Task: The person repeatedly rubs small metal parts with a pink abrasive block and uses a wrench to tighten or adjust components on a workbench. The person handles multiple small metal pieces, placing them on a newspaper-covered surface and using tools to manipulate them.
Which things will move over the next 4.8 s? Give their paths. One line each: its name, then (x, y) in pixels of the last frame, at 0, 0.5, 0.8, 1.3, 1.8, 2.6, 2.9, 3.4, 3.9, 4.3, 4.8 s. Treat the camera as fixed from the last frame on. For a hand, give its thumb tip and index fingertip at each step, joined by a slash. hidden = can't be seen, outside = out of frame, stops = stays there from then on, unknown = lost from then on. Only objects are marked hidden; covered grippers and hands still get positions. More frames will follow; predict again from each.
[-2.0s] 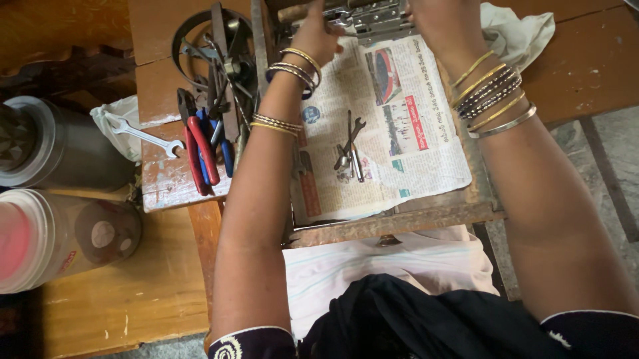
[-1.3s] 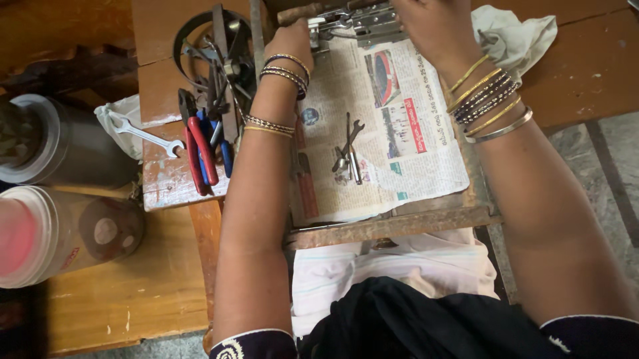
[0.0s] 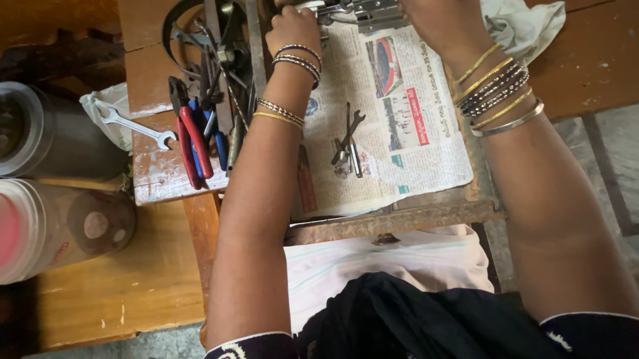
pink-handled paintbrush: hidden hidden hidden outside (432, 5) (471, 19) (398, 15) (367, 16) outside outside outside
thin dark metal rod: (348, 122) (348, 122) hidden hidden hidden hidden hidden hidden outside (320, 26) (314, 31)
left hand: (306, 25)/(300, 15) (336, 55)/(327, 51) (365, 133)/(353, 102) (357, 116)/(362, 108) (361, 112)/(363, 106) (370, 99)/(363, 97) (376, 88)/(367, 94) (384, 54)/(378, 57) outside (317, 5)/outside outside

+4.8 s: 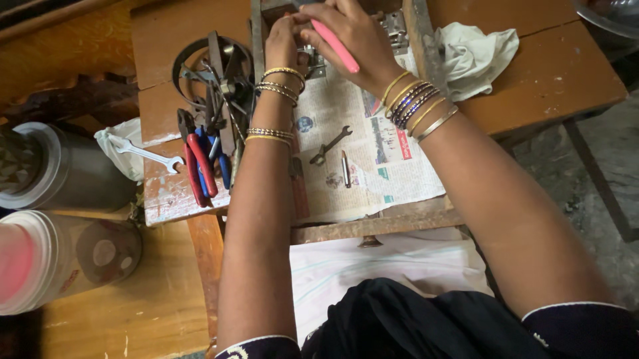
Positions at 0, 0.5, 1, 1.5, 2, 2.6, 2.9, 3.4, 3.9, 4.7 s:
pink-handled paintbrush: (323, 33) (308, 47) (310, 46) (313, 45) (311, 44) (327, 30) (328, 27) (332, 23) (330, 25) (339, 23)
thin dark metal rod: (304, 64) (299, 69) (294, 74) (296, 78) (297, 72) (304, 65) hidden hidden hidden hidden
left hand: (285, 19)/(304, 17) (280, 15)/(295, 9) (276, 23)/(284, 19) (282, 24)/(289, 21) (280, 22)/(286, 8) (298, 33)/(293, 9) (302, 26)/(298, 10) (311, 28)/(308, 15) (301, 25)/(299, 12) (304, 33)/(302, 12)
right hand: (305, 36)/(307, 10) (295, 55)/(292, 32) (297, 56)/(298, 34) (299, 51)/(302, 33) (296, 52)/(297, 31) (312, 31)/(309, 22) (314, 27)/(316, 20) (317, 25)/(317, 27) (317, 30)/(319, 29) (324, 23)/(330, 29)

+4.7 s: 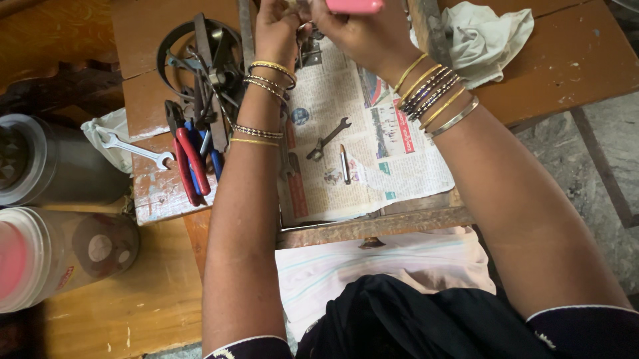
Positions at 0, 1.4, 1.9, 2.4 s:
pink-handled paintbrush: (335, 5) (315, 35) (316, 29) (316, 39)
left hand: (298, 16)/outside outside outside outside
right hand: (319, 6)/(326, 13) (296, 43)/(308, 35) (297, 37)/(301, 32) (295, 49)/(311, 43)

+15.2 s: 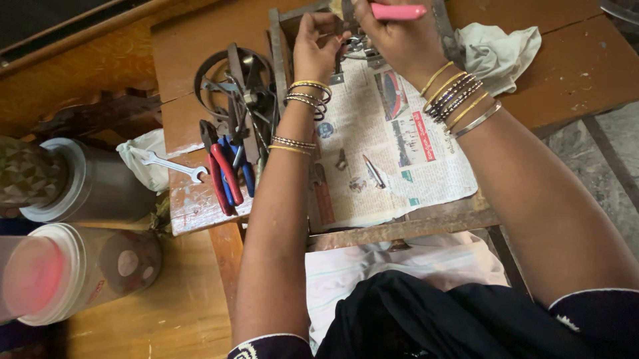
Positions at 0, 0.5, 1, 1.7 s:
small dark open-ended spanner: (348, 13) (344, 18) (336, 22) (344, 20)

